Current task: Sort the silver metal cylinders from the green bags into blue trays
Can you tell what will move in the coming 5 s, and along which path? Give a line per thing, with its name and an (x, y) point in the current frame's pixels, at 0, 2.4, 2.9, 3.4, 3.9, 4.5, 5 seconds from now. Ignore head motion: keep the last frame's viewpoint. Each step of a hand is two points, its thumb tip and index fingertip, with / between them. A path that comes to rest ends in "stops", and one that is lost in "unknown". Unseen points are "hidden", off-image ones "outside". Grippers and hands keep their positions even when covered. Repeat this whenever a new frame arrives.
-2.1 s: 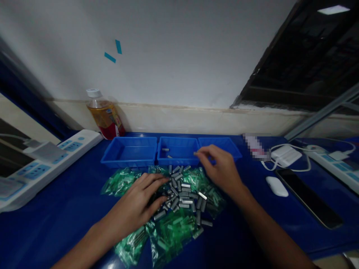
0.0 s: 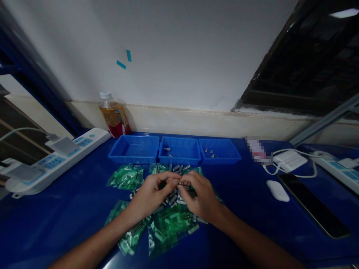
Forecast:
short silver metal cylinder: (181, 182) hidden hidden hidden (192, 159) (195, 137) (207, 150)
left hand: (180, 182)/(184, 182) (96, 132)/(125, 134) (186, 144)/(188, 143) (184, 125)/(186, 128) (191, 166)/(198, 158) (196, 131)/(194, 144) (192, 201)/(195, 192)
right hand: (182, 185)/(180, 186) (179, 193)/(179, 192) (178, 189)/(178, 189) (179, 191)/(179, 191) (194, 158)/(194, 167) (198, 139)/(194, 139) (212, 152)/(210, 154)

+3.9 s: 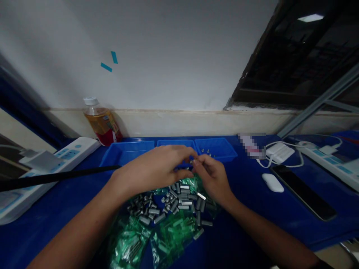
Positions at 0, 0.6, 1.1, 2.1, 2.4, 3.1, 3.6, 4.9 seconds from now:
short silver metal cylinder: (192, 161) (192, 139) (204, 150) hidden hidden hidden hidden hidden
long silver metal cylinder: hidden hidden hidden (189, 135) (190, 137) (206, 144) hidden hidden
left hand: (192, 170)/(198, 160) (193, 133)/(192, 146) (195, 205)/(197, 194) (188, 131)/(187, 136) (188, 133)/(186, 134) (187, 194)/(193, 189) (186, 195)/(190, 195) (186, 198)/(187, 201)
right hand: (194, 161)/(194, 170) (196, 141)/(193, 142) (209, 152)/(207, 153) (193, 139)/(192, 139) (191, 140)/(188, 137) (208, 144)/(207, 144) (170, 149)/(168, 149) (161, 156)/(161, 161)

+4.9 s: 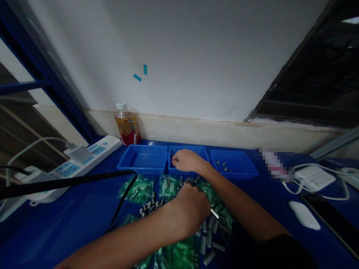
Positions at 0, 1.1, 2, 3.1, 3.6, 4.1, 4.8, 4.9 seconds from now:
long silver metal cylinder: hidden (199, 148) (175, 156) hidden hidden hidden hidden hidden
long silver metal cylinder: hidden hidden hidden (202, 165) (199, 144) (177, 159) (173, 161) (173, 161)
left hand: (198, 213)/(198, 216) (201, 163)/(196, 151) (205, 234)/(203, 231) (199, 169)/(203, 166) (202, 147)/(198, 143) (213, 212)/(211, 205) (212, 225)/(212, 219) (211, 217)/(211, 217)
right hand: (175, 162)/(174, 167) (195, 151)/(192, 151) (174, 160)/(182, 156) (214, 145)/(208, 144) (204, 151)/(203, 147) (183, 159)/(181, 160) (193, 166)/(194, 169) (197, 166)/(198, 169)

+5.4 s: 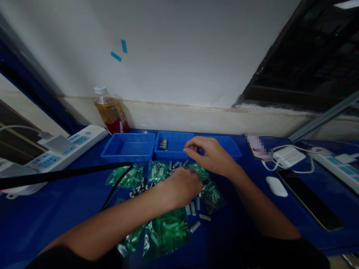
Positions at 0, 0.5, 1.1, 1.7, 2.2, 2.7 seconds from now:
left hand: (192, 190)/(195, 192) (190, 139)/(193, 142) (192, 135)/(191, 135) (188, 139)/(191, 136) (191, 135)/(181, 146) (188, 136)/(186, 136)
right hand: (186, 151)/(186, 153) (196, 141)/(192, 136) (193, 141)/(197, 131) (195, 140)/(192, 137) (193, 142)/(194, 141) (192, 141)/(192, 135)

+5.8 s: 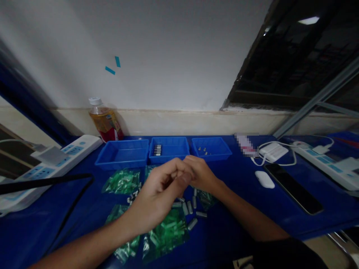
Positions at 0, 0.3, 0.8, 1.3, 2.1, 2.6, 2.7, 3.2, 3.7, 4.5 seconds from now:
short silver metal cylinder: hidden hidden hidden hidden hidden (171, 176) (172, 180) (173, 177) (193, 156) hidden
left hand: (187, 177)/(187, 184) (167, 175)/(170, 174) (160, 178)/(163, 178) (164, 177)/(163, 178) (161, 185)/(166, 182) (170, 180)/(168, 182) (173, 179)/(171, 184) (171, 179)/(172, 178) (160, 192)/(165, 191) (171, 182)/(166, 186)
right hand: (179, 169)/(181, 174) (181, 176)/(182, 180) (174, 184)/(176, 187) (173, 184)/(172, 180) (181, 176)/(179, 179) (174, 184)/(172, 179) (174, 185)/(172, 183) (176, 179)/(175, 180) (196, 157)/(193, 160) (170, 189)/(166, 184)

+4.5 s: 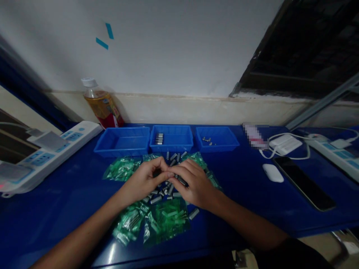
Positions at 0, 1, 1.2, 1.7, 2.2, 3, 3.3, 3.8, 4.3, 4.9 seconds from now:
short silver metal cylinder: (169, 173) (173, 171) (183, 162) (195, 148) hidden hidden hidden hidden hidden hidden
short silver metal cylinder: hidden hidden hidden hidden (171, 175) (173, 171) (211, 139) hidden hidden hidden
left hand: (173, 172)/(167, 176) (172, 169)/(172, 177) (165, 167)/(167, 171) (160, 174)/(161, 175) (171, 179)/(169, 171) (165, 177)/(169, 171) (149, 184)/(157, 182) (168, 176)/(167, 178) (169, 183)/(165, 170) (171, 175)/(169, 177)
right hand: (171, 180)/(167, 174) (175, 176)/(171, 173) (186, 162)/(184, 165) (196, 151)/(196, 149) (174, 180)/(171, 180) (178, 172)/(176, 171) (212, 139)/(213, 141) (177, 172)/(175, 167) (172, 184)/(168, 185) (176, 177)/(173, 170)

